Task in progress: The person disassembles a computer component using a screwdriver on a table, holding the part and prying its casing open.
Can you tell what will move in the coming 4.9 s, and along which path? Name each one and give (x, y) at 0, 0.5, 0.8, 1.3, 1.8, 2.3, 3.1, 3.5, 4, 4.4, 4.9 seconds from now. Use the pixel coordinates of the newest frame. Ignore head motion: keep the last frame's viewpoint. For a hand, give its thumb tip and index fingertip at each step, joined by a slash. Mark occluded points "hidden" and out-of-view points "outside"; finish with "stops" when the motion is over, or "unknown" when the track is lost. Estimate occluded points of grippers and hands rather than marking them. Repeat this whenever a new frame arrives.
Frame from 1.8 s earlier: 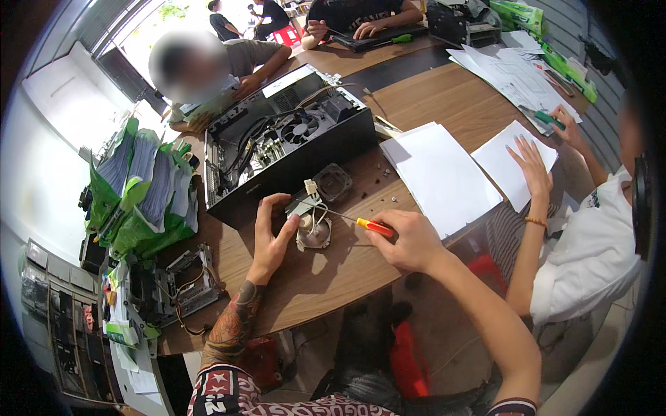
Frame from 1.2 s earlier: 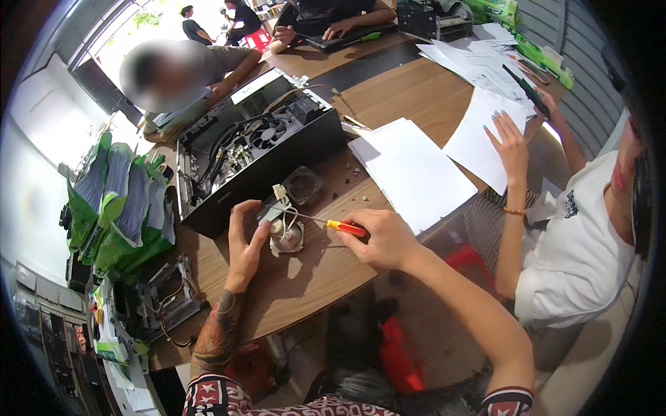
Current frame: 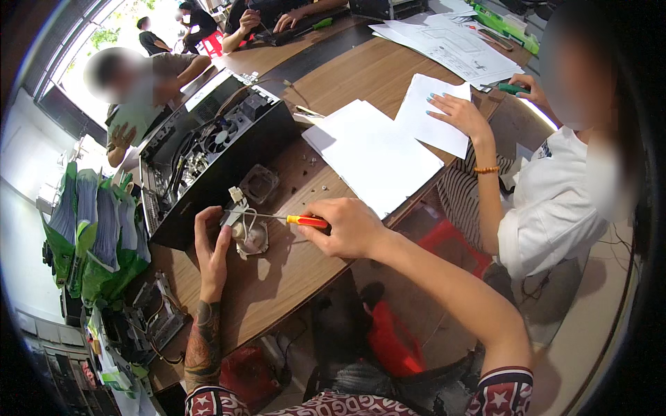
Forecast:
red and yellow screwdriver: (290, 219) (292, 218) (293, 218) (296, 211) (297, 190) (296, 188) (303, 188) stops
lamp assembly with gray metal plate and wires: (245, 225) (247, 223) (246, 223) (248, 225) (244, 224) (240, 221) (248, 223) (247, 220) (243, 215) (239, 209) (238, 205)
left hand: (227, 227)/(219, 208) (229, 226)/(221, 208) (229, 227)/(219, 208) (231, 230)/(216, 208) (236, 236)/(213, 210) (241, 246)/(210, 217) (232, 230)/(217, 204) (231, 229)/(223, 207) (234, 236)/(209, 199) (235, 238)/(195, 198) (232, 231)/(208, 194)
right hand: (303, 230)/(310, 219) (304, 228)/(312, 221) (304, 229)/(312, 221) (307, 224)/(310, 214) (310, 205)/(312, 201) (309, 200)/(311, 197) (313, 198)/(317, 196) (316, 197)/(319, 197) stops

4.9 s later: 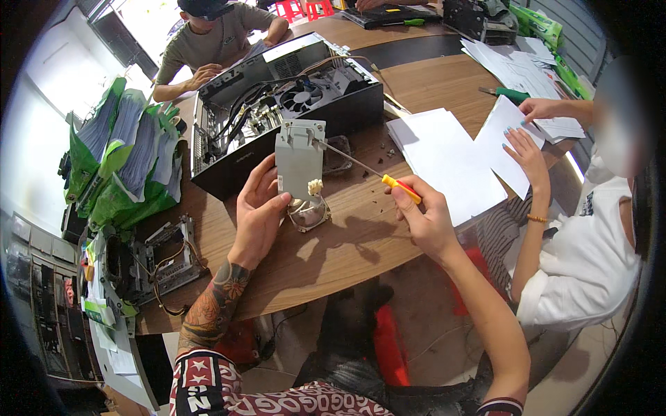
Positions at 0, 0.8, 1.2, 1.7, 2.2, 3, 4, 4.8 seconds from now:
red and yellow screwdriver: (381, 177) (391, 169) (388, 170) (391, 185) (386, 182) (335, 179) (350, 174) (372, 172)
lamp assembly with gray metal plate and wires: (303, 172) (305, 173) (306, 173) (308, 171) (304, 169) (278, 171) (298, 180) (316, 181)
left hand: (290, 197)/(272, 150) (293, 199)/(280, 156) (294, 199)/(280, 156) (295, 198)/(281, 155) (294, 200)/(278, 157) (266, 197)/(247, 157) (286, 209)/(268, 161) (310, 213)/(292, 166)
right hand: (393, 190)/(389, 193) (400, 185)/(395, 184) (397, 188)/(393, 185) (405, 194)/(401, 197) (401, 193)/(400, 197) (350, 194)/(357, 190) (361, 191)/(370, 193) (383, 189)/(386, 186)

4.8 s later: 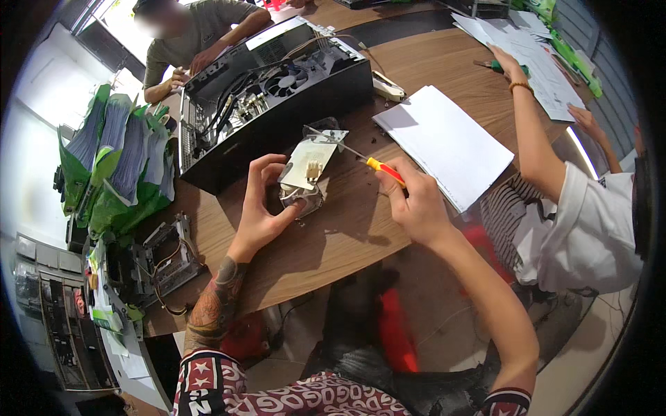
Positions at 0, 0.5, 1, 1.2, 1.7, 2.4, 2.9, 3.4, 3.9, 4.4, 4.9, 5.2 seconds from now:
red and yellow screwdriver: (366, 159) (371, 167) (368, 166) (368, 166) (364, 170) (387, 177) (392, 181) (419, 236) (404, 252) (398, 256) (394, 255) (395, 260)
left hand: (304, 206)/(282, 158) (302, 209)/(286, 172) (301, 208)/(284, 174) (302, 210)/(286, 175) (300, 206)/(286, 177) (289, 199)/(283, 180) (302, 205)/(293, 166) (304, 202)/(308, 189) (306, 210)/(313, 198) (315, 210)/(316, 205) (311, 212)/(318, 208) (315, 213)/(321, 212)
right hand: (379, 177)/(382, 173) (382, 179)/(387, 176) (381, 179)/(386, 178) (380, 180)/(384, 176) (373, 185)/(379, 180) (403, 178)/(409, 200) (411, 180)/(412, 204) (434, 239)/(430, 251) (416, 269)/(426, 268) (411, 271)/(422, 270) (406, 271)/(416, 264) (402, 274)/(410, 256)

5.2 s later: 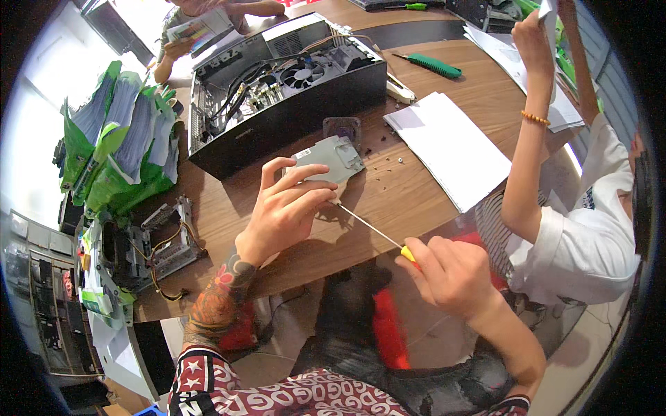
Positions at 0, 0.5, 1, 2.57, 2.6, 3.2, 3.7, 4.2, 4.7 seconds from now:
lamp assembly with gray metal plate and wires: (323, 166) (323, 171) (320, 171) (322, 174) (321, 174) (327, 176) (328, 170) (328, 179) (333, 184)
left hand: (321, 197)/(328, 197) (313, 204)/(329, 205) (310, 204)/(327, 199) (313, 216)/(328, 208) (313, 219)/(328, 211) (316, 223)/(330, 214) (326, 209)/(335, 201) (324, 205)/(334, 193) (328, 212)/(335, 206)
right hand: (405, 261)/(414, 243) (402, 255)/(406, 241) (397, 254)/(399, 243) (398, 254)/(396, 254) (401, 250)/(396, 256) (398, 259)/(401, 247) (402, 260)/(406, 242) (406, 253)/(402, 248) (408, 258)/(412, 249)

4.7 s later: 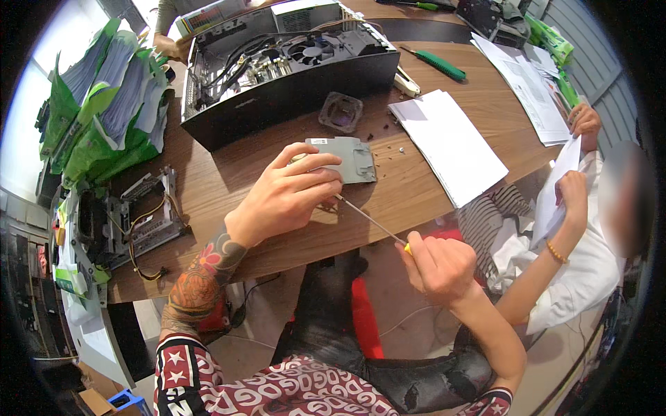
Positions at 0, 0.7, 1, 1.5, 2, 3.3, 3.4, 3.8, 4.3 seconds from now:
left hand: (327, 194)/(336, 188) (316, 214)/(336, 198) (332, 205)/(338, 195) (333, 214)/(341, 197) (328, 201)/(333, 194) (328, 193)/(341, 185) (325, 194)/(338, 184) (324, 200)/(337, 190) (323, 193)/(335, 184)
right hand: (404, 247)/(409, 239) (396, 255)/(410, 247) (404, 255)/(417, 242) (413, 260)/(424, 242) (402, 262)/(413, 249) (400, 251)/(409, 251) (397, 258)/(409, 249) (402, 256)/(410, 251) (407, 244)/(408, 256)

